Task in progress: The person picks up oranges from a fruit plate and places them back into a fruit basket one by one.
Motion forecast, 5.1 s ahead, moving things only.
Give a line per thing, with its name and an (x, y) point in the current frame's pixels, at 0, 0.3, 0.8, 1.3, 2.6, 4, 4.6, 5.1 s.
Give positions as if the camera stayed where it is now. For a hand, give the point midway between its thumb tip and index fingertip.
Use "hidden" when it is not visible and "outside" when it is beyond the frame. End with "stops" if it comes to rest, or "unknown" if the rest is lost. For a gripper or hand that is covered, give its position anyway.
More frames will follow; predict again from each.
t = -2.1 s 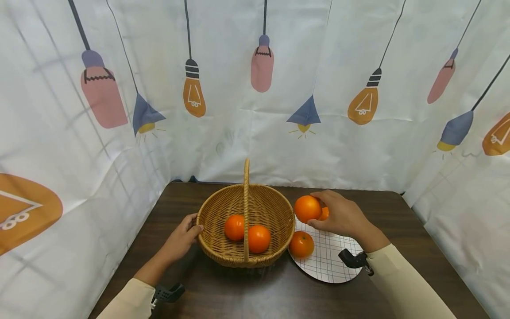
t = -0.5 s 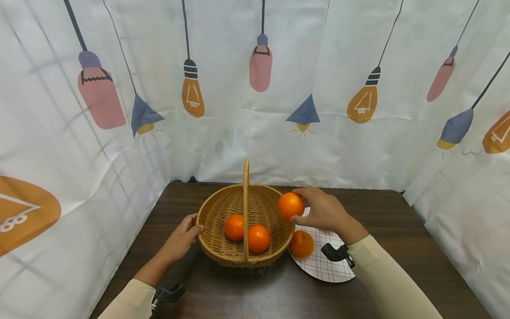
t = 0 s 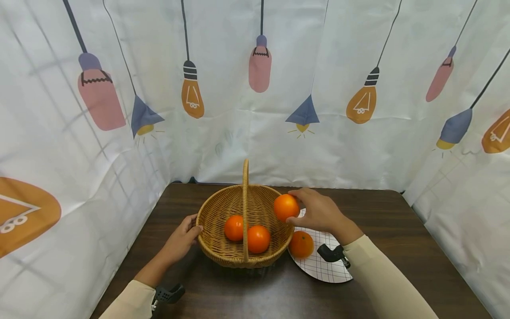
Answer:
orange: (286, 207) (280, 210) (255, 220) stops
orange: (301, 245) (301, 245) (301, 245) (301, 245) (301, 245) (309, 235) (311, 224) (310, 217)
right hand: (280, 209) (280, 209) (286, 214) (293, 223) (295, 244) (303, 238) (305, 227) (305, 219)

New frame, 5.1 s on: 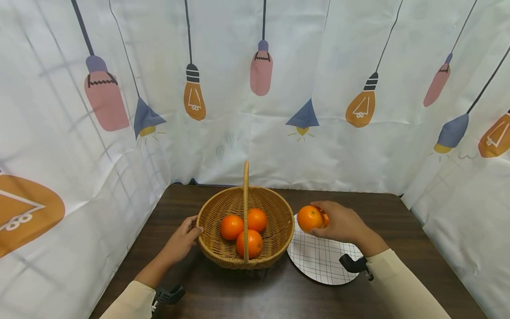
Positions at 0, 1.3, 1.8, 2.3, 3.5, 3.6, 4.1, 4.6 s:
orange: (310, 219) (290, 212) (269, 239) stops
right hand: (304, 220) (283, 212) (279, 213) (292, 216) (318, 218) (320, 218) stops

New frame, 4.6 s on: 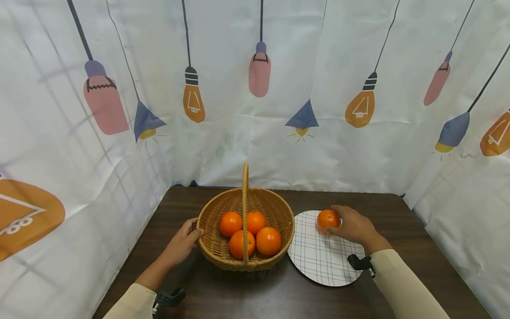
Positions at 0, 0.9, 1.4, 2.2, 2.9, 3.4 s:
orange: (329, 221) (329, 222) (324, 218) (311, 208) (299, 204) (290, 205)
right hand: (323, 220) (322, 223) (319, 219) (305, 209) (293, 206) (284, 205)

